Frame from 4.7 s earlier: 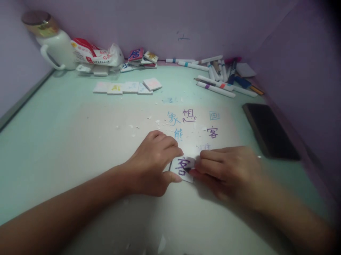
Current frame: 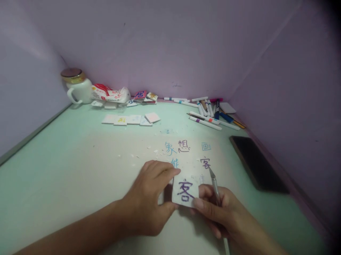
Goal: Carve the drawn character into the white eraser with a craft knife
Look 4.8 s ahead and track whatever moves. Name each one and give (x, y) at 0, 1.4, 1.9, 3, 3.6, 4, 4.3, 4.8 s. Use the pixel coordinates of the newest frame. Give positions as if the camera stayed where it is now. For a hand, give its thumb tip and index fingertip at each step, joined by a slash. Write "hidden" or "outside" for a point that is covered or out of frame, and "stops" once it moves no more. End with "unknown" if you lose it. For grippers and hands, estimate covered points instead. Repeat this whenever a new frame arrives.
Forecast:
white eraser with purple character: (185, 191) (181, 202) (180, 202) (179, 202) (176, 198) (173, 191) stops
silver craft knife: (219, 205) (190, 197) (187, 198) (189, 197) (211, 197) (202, 196) (200, 196) (195, 192)
left hand: (171, 199)/(181, 172) (180, 216)/(181, 189) (179, 216)/(182, 190) (179, 215)/(181, 192) (187, 216)/(170, 190) (169, 198)/(174, 182) (179, 207)/(171, 175) (183, 211)/(171, 183)
right hand: (190, 198)/(197, 212) (214, 205)/(196, 199) (212, 210)/(192, 204) (210, 209)/(193, 210) (211, 198)/(206, 200) (207, 199)/(199, 199) (201, 198)/(198, 195) (196, 193)/(193, 193)

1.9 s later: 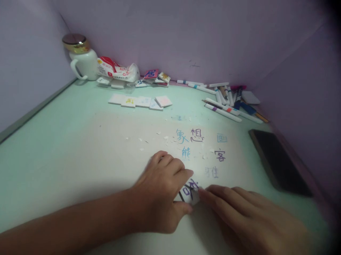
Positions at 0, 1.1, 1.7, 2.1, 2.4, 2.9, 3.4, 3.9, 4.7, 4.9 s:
white eraser with purple character: (189, 191) (189, 191) (185, 186) (183, 180) (179, 180) stops
silver craft knife: (198, 188) (199, 187) (228, 191) (215, 188) (213, 188) (207, 183) (206, 184) (203, 184) (212, 186) (206, 186)
left hand: (188, 204)/(193, 180) (188, 203)/(192, 182) (196, 205)/(179, 178) (179, 185)/(185, 171) (188, 195)/(181, 163) (191, 200)/(181, 171) (186, 195)/(182, 171) (185, 191)/(183, 169) stops
right hand: (228, 204)/(203, 194) (223, 201)/(203, 200) (228, 191)/(222, 193) (220, 192)/(211, 191) (214, 189)/(210, 187) (209, 185)/(205, 184) (212, 184)/(205, 184) (211, 187)/(204, 191) (212, 189)/(208, 190) (209, 187)/(204, 187)

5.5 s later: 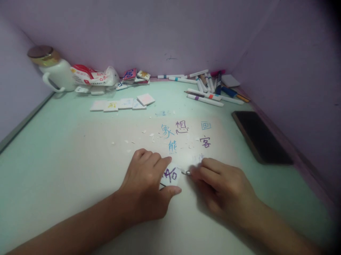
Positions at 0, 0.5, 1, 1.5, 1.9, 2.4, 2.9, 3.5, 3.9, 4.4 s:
silver craft knife: (190, 174) (192, 173) (189, 174) (195, 170) (192, 166) (192, 168) (192, 167) (190, 167) (190, 169) (190, 170)
left hand: (175, 183)/(171, 164) (175, 182)/(171, 162) (176, 181)/(172, 163) (176, 183)/(172, 164) (181, 185)/(172, 165) (174, 181)/(172, 164) (172, 180)/(172, 164) stops
right hand: (200, 178)/(195, 184) (200, 176)/(192, 177) (200, 178)/(194, 181) (205, 176)/(196, 177) (199, 169)/(193, 169) (194, 167)/(194, 172) (194, 167)/(194, 171) (195, 169)/(196, 175) (196, 170)/(199, 179) (196, 172)/(197, 177)

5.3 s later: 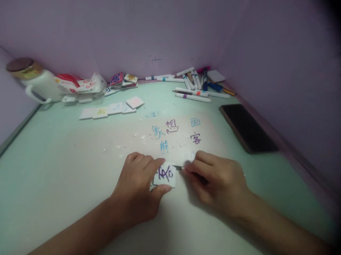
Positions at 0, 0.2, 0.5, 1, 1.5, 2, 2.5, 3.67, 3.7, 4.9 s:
left hand: (166, 181)/(164, 163) (168, 181)/(164, 164) (167, 181)/(164, 164) (165, 180)/(164, 165) (166, 181)/(165, 165) (166, 182)/(164, 168) (168, 184)/(165, 167) (166, 186)/(166, 169) (166, 186)/(166, 169) (168, 186)/(166, 172)
right hand: (189, 169)/(189, 174) (188, 169)/(191, 178) (189, 171)/(192, 179) (191, 171)/(193, 178) (189, 172)/(193, 178) (188, 176)/(192, 184) (192, 171)/(193, 175) (187, 169)/(191, 176) (187, 169)/(191, 176) (187, 172)/(188, 179)

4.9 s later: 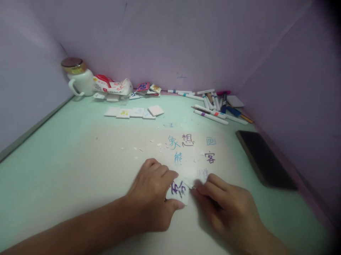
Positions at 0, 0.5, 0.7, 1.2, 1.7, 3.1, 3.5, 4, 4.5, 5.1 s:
white eraser with purple character: (178, 191) (178, 190) (177, 190) (177, 190) (195, 200) (159, 151) (140, 131) (127, 125) (123, 120) (171, 190)
silver craft knife: (194, 188) (195, 187) (194, 187) (200, 188) (217, 179) (204, 173) hidden hidden hidden (208, 185)
left hand: (177, 199)/(177, 184) (177, 198)/(178, 183) (177, 197)/(178, 181) (179, 197)/(180, 179) (178, 208)/(198, 203) (160, 158)/(153, 137) (141, 134)/(134, 122) (127, 124)/(120, 114) (125, 126)/(122, 116) (165, 205)/(172, 179)
right hand: (200, 189)/(199, 197) (201, 189)/(198, 196) (202, 189)/(201, 198) (205, 189)/(206, 196) (219, 181)/(218, 185) (211, 173)/(208, 171) (194, 245)/(190, 229) (148, 191)/(151, 171) (184, 136)/(182, 128) (190, 177)/(195, 166)

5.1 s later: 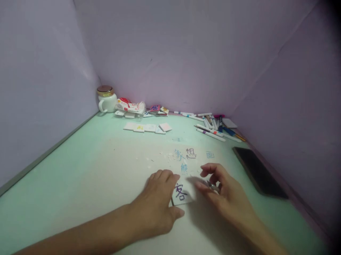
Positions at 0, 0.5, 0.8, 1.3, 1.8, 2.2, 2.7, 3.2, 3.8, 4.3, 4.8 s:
silver craft knife: (212, 186) (214, 177) (218, 200) (238, 195) (238, 206) (235, 205) (226, 191) (224, 197) (229, 196) (228, 195) (227, 201)
left hand: (177, 206)/(182, 182) (175, 203)/(180, 185) (175, 205)/(182, 188) (176, 205)/(183, 190) (177, 203)/(183, 188) (177, 204)/(183, 188) (179, 204)/(184, 188) (179, 204)/(184, 190) (190, 196)/(189, 190) (183, 182)/(177, 201) (179, 208)/(182, 189)
right hand: (197, 180)/(201, 171) (203, 172)/(206, 166) (203, 179)/(204, 175) (216, 183)/(203, 171) (228, 185)/(204, 193) (204, 195)/(206, 195) (204, 186)/(203, 198) (197, 193)/(197, 204) (206, 191)/(203, 197) (208, 191)/(205, 197) (199, 196)/(197, 204)

